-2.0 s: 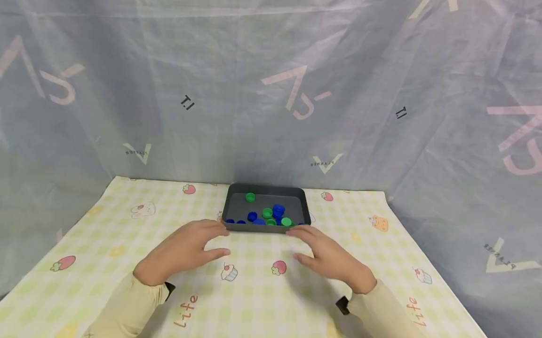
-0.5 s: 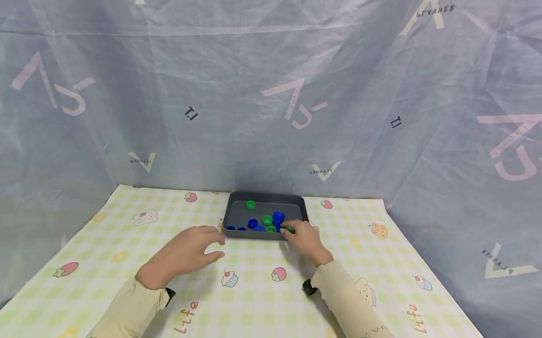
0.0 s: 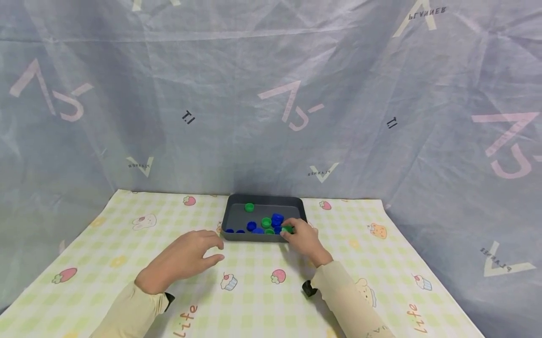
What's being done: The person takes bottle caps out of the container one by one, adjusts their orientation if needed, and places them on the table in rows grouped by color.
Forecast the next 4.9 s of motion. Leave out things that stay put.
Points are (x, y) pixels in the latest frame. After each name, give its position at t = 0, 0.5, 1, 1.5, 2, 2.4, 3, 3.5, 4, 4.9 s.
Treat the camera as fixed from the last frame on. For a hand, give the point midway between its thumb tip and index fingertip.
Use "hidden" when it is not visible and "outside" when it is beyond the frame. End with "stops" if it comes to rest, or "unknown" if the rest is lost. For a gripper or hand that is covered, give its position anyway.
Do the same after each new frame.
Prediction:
green bottle cap: (288, 230) (292, 229) (304, 211) (305, 201) (300, 200) (298, 201) (265, 228) (245, 249) (243, 251) (208, 244)
left hand: (223, 256) (224, 258) (225, 258) (228, 258) (231, 250) (230, 244) (235, 246) (247, 255) (247, 256) (210, 246)
right hand: (282, 230) (289, 228) (299, 210) (307, 197) (300, 203) (298, 200) (266, 226) (247, 249) (247, 248) (262, 231)

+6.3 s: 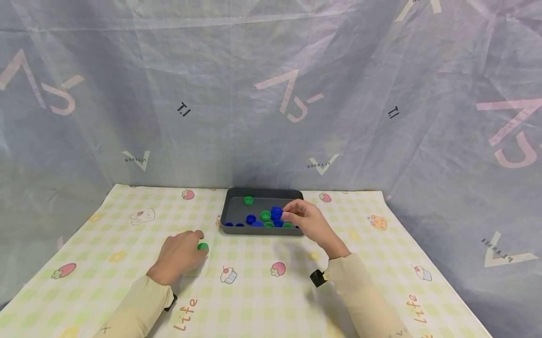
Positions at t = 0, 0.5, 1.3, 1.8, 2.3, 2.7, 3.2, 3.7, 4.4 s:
left hand: (203, 244) (199, 228) (195, 227) (195, 228) (199, 233) (201, 234) (203, 235) (207, 235) (209, 237)
right hand: (284, 214) (286, 220) (274, 241) (273, 244) (273, 245) (275, 246) (275, 241) (280, 231) (285, 224)

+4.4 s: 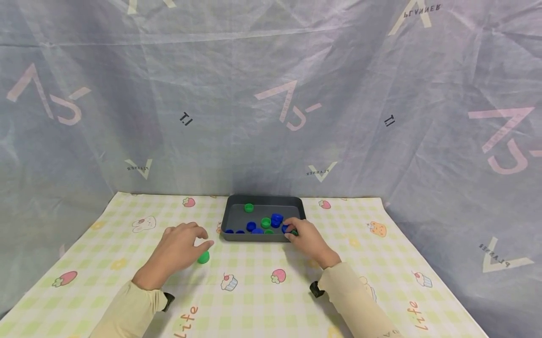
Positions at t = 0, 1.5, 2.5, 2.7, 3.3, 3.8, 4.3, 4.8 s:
blue bottle cap: (286, 229) (273, 217) (243, 244) (242, 245) (206, 242) (201, 271) (199, 277) (198, 277)
left hand: (210, 242) (226, 243) (246, 247) (245, 247) (210, 247) (201, 272) (199, 276) (197, 277)
right hand: (285, 230) (277, 221) (248, 246) (247, 247) (266, 228) (281, 215) stops

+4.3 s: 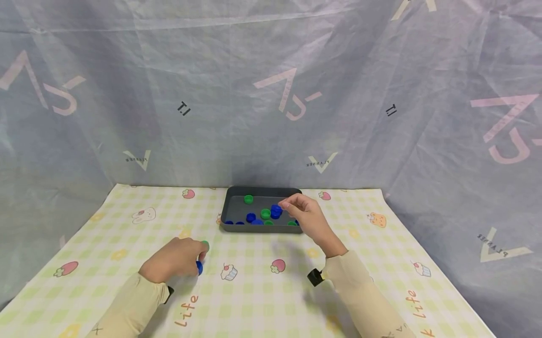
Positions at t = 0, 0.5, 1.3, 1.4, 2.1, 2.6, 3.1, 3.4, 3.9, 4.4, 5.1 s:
left hand: (198, 267) (197, 268) (215, 247) (218, 245) (225, 244) (225, 247) (222, 251) stops
right hand: (283, 206) (281, 209) (284, 216) (285, 217) (283, 227) (283, 230) (284, 230) (284, 231) (286, 228) (292, 223) (292, 215)

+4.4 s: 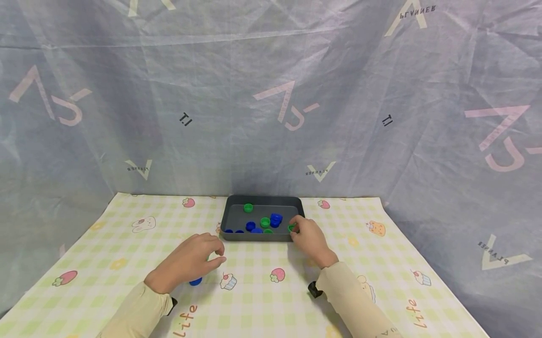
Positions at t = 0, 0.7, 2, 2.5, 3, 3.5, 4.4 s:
green bottle cap: (291, 227) (294, 222) (249, 243) (243, 251) (223, 243) (222, 254) (218, 255)
left hand: (224, 261) (223, 260) (241, 254) (244, 256) (226, 248) (224, 255) (220, 260)
right hand: (291, 230) (291, 223) (248, 246) (245, 252) (246, 245) (248, 244) (247, 249)

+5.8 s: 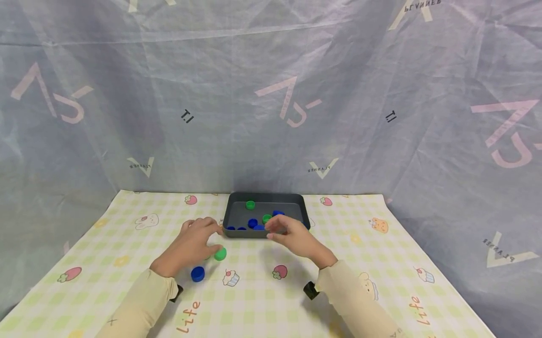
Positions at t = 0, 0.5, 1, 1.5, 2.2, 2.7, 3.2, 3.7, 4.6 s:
blue bottle cap: hidden hidden hidden hidden hidden (294, 232) (295, 231) (298, 226) (294, 217)
right hand: (267, 233) (288, 232) (290, 236) (290, 238) (287, 238) (287, 238) (291, 234) (294, 229) (290, 217)

